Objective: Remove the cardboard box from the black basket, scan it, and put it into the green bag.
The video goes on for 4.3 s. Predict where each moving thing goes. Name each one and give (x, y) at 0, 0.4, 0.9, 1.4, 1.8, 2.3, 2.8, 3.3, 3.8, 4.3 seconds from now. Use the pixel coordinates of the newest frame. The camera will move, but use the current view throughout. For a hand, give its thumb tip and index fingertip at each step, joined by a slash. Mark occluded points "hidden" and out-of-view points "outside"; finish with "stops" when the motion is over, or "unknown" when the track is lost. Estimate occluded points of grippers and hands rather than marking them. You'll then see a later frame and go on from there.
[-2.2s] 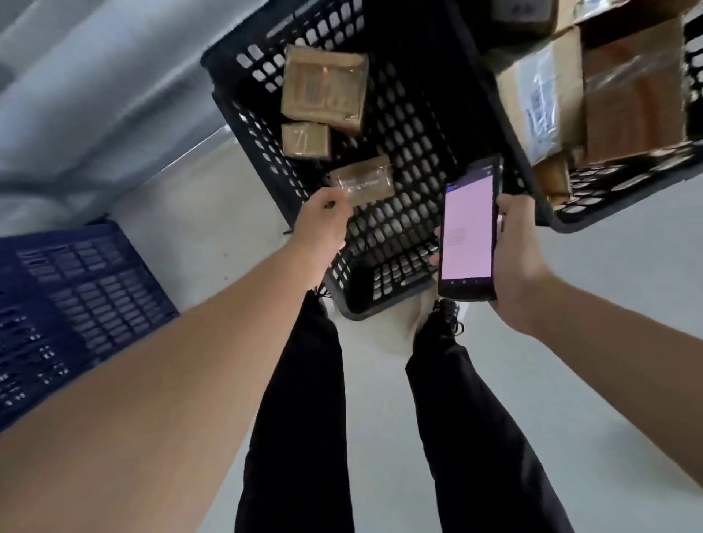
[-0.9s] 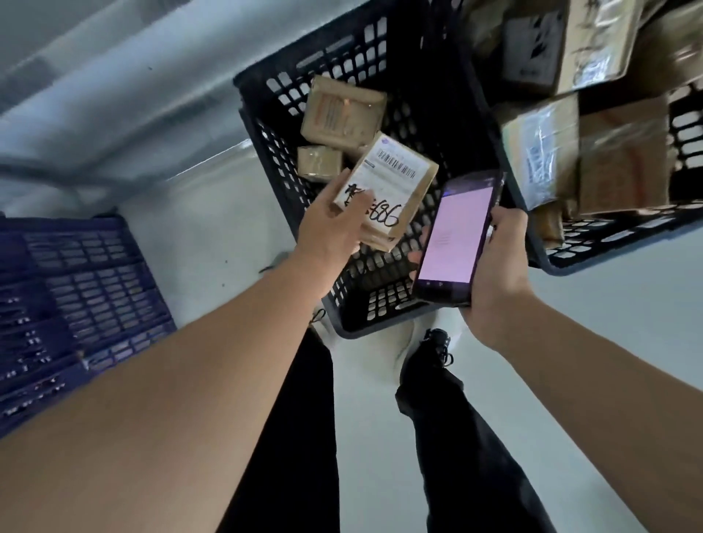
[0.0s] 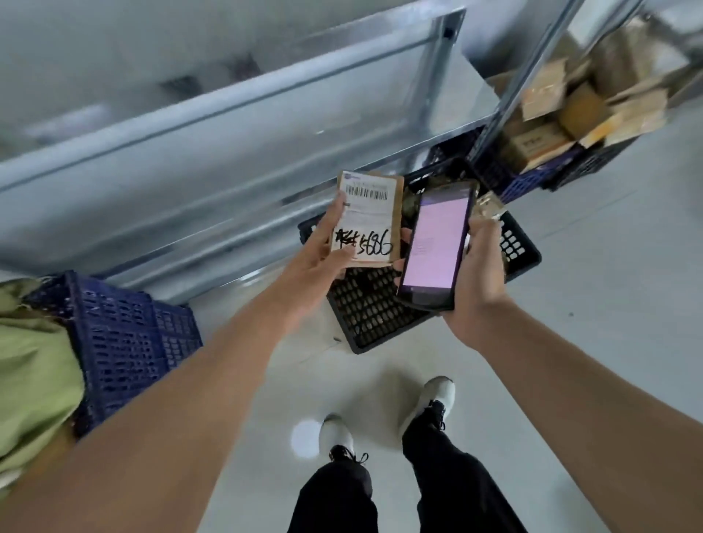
black handheld scanner: (437, 246) outside hidden hidden hidden hidden hidden hidden hidden hidden
small cardboard box with handwritten number on label: (367, 218) outside hidden hidden hidden hidden hidden hidden hidden hidden
left hand: (350, 249)/(344, 194) outside unknown
right hand: (464, 220)/(416, 230) outside/(682, 2) unknown

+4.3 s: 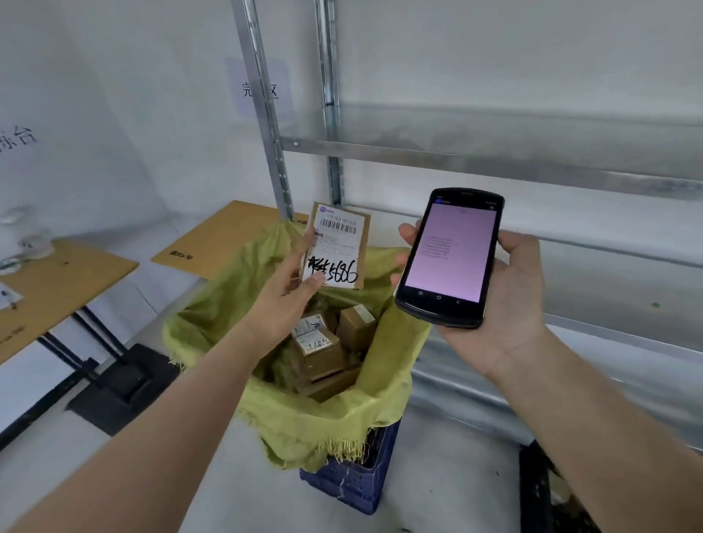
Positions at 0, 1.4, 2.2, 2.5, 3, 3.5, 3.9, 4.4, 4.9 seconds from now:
black handheld scanner: (451, 257) (541, 398) outside outside outside outside outside (622, 530) outside
small cardboard box with handwritten number on label: (335, 246) (311, 318) hidden hidden hidden hidden hidden hidden hidden
left hand: (317, 276)/(312, 228) (446, 311)/(455, 300) (680, 455)/(679, 449) (689, 456)/(688, 448) (647, 486)/(642, 463) (597, 494)/(598, 490) (561, 492)/(562, 484) (555, 485)/(567, 481) (553, 497)/(562, 489)
right hand: (486, 230)/(427, 217) (603, 402)/(550, 352) outside outside outside outside/(649, 532) outside/(619, 522) (638, 530)/(613, 515) outside/(609, 530)

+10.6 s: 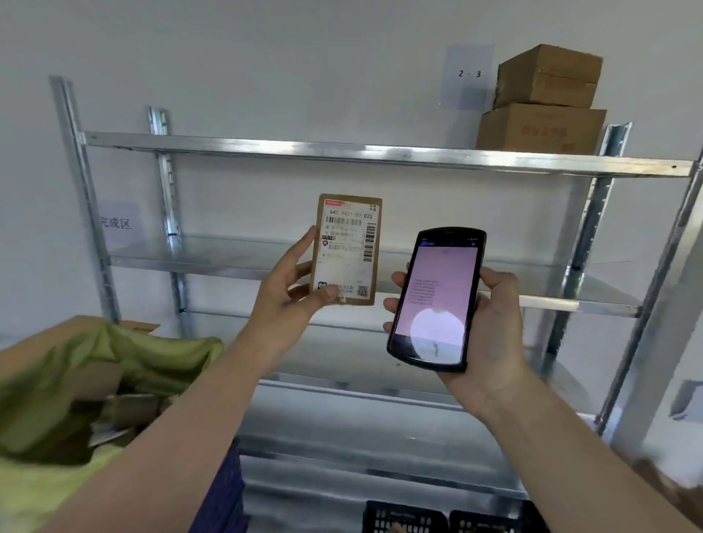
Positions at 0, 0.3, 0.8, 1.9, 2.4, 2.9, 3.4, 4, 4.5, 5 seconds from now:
black handheld scanner: (437, 299) (275, 293) (139, 314) (156, 323) (173, 350) (279, 441) (383, 488) (449, 517) outside outside
small cardboard box with red-logo label: (346, 249) (246, 263) (139, 317) (173, 382) stops
left hand: (334, 291)/(314, 229) (200, 305)/(181, 247) (77, 338)/(61, 292) (127, 344)/(130, 349) (165, 341)/(176, 346) (259, 392)/(268, 400) (354, 438)/(359, 446) (416, 478)/(420, 480) (420, 511)/(416, 518) (412, 526)/outside
right hand: (476, 267)/(423, 259) (302, 270)/(261, 267) (160, 294)/(129, 296) (171, 311)/(156, 311) (189, 338)/(181, 337) (299, 429)/(280, 431) (405, 481)/(381, 474) (462, 510)/(441, 509) (456, 530)/outside outside

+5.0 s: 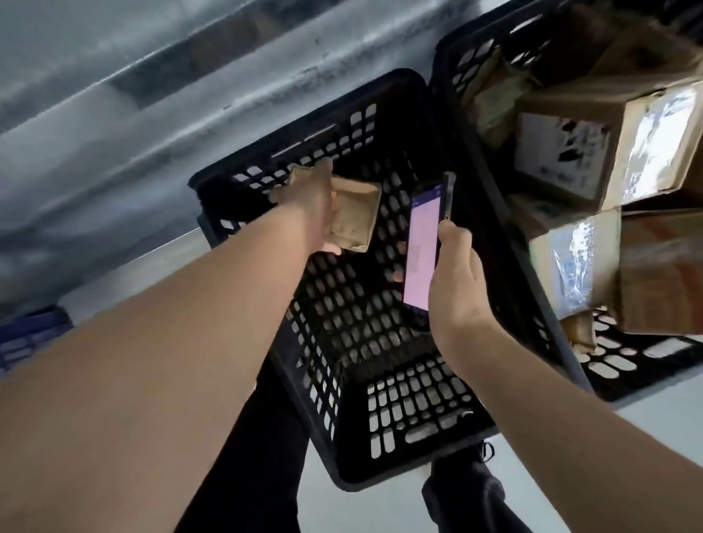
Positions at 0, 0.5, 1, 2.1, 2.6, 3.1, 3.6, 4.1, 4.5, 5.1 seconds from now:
black handheld scanner: (426, 249) (433, 280) (593, 530) hidden hidden hidden hidden hidden hidden hidden
cardboard box with orange and purple print: (338, 209) (347, 240) (372, 306) hidden hidden hidden hidden hidden hidden hidden
left hand: (338, 153)/(311, 189) (338, 196)/(296, 211) (353, 378)/(273, 351) unknown
right hand: (445, 225)/(413, 239) (456, 253)/(415, 261) outside/(512, 419) unknown

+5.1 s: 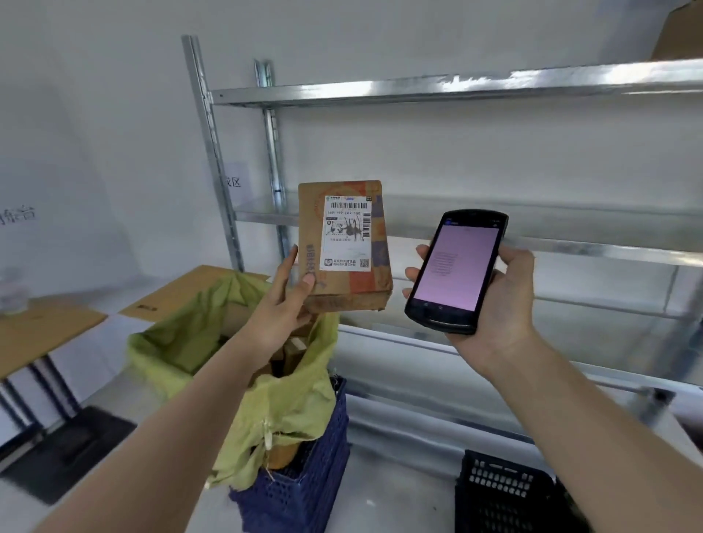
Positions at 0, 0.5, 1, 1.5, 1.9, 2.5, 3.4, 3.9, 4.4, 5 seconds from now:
black handheld scanner: (456, 270) (336, 279) (338, 277) (327, 292) (333, 315) (465, 428) outside outside outside outside
cardboard box with orange and purple print: (344, 245) (263, 294) (281, 318) (291, 339) (291, 339) (291, 339) hidden hidden hidden hidden
left hand: (312, 275)/(295, 245) (244, 303)/(240, 309) (260, 320)/(262, 325) (263, 310)/(266, 314) (294, 293)/(299, 301) (415, 357)/(419, 365) (641, 490)/(640, 498) outside outside outside
right hand: (494, 250)/(442, 240) (352, 262)/(326, 263) (349, 263)/(333, 268) (338, 280)/(325, 281) (347, 303)/(336, 303) (496, 418)/(463, 414) outside outside outside outside

